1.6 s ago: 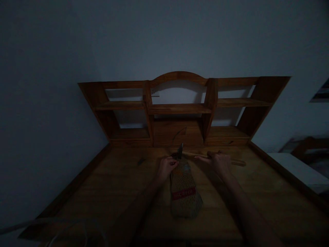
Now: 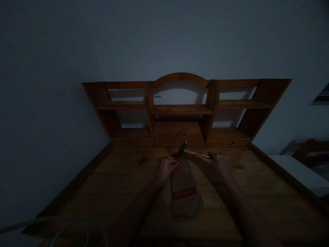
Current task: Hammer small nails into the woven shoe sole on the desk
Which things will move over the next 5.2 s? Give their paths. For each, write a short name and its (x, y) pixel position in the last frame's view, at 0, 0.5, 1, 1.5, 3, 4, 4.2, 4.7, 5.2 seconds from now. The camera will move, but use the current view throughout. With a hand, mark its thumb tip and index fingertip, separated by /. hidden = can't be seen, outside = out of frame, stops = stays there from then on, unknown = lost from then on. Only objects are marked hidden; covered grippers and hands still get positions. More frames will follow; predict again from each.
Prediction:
hammer with wooden handle: (205, 156) (205, 156) (205, 156) (206, 155) (211, 153) stops
right hand: (201, 157)/(210, 159) (202, 156)/(211, 159) (200, 158)/(209, 159) (200, 156)/(210, 157) (207, 153)/(215, 156) stops

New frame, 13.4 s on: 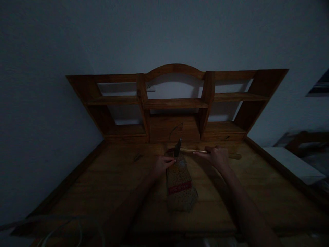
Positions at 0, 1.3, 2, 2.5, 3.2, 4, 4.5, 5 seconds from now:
left hand: (175, 161)/(176, 160) (171, 160)/(177, 157) (171, 161)/(177, 158) (170, 161)/(177, 152) (170, 160)/(177, 153) unknown
right hand: (197, 154)/(207, 153) (207, 148)/(213, 152) (204, 149)/(213, 151) (205, 149)/(212, 152) (204, 149)/(212, 153) (205, 151)/(211, 152) (205, 148)/(213, 151) (203, 149)/(213, 153)

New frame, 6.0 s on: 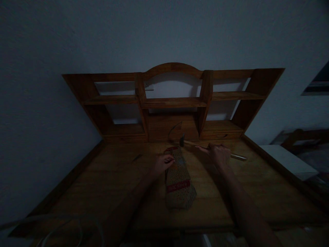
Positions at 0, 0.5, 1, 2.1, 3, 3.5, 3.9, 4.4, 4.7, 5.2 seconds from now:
right hand: (200, 148)/(212, 151) (202, 148)/(211, 150) (201, 147)/(211, 149) (196, 152)/(206, 151) (196, 153)/(205, 150) (195, 152)/(205, 151) (195, 153)/(204, 151) (195, 153)/(205, 151) (197, 151)/(207, 150) (203, 145)/(212, 147)

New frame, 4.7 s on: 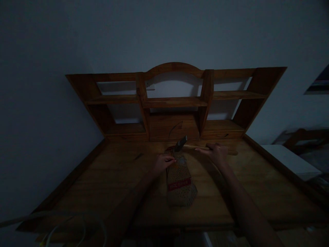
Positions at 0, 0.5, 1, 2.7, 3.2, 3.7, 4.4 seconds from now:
hammer with wooden handle: (203, 148) (208, 145) stops
left hand: (175, 161)/(175, 160) (171, 158)/(175, 154) (171, 161)/(178, 158) unknown
right hand: (198, 150)/(207, 150) (204, 144)/(213, 146) (202, 146)/(212, 149) (205, 144)/(212, 149) (203, 146)/(210, 150) stops

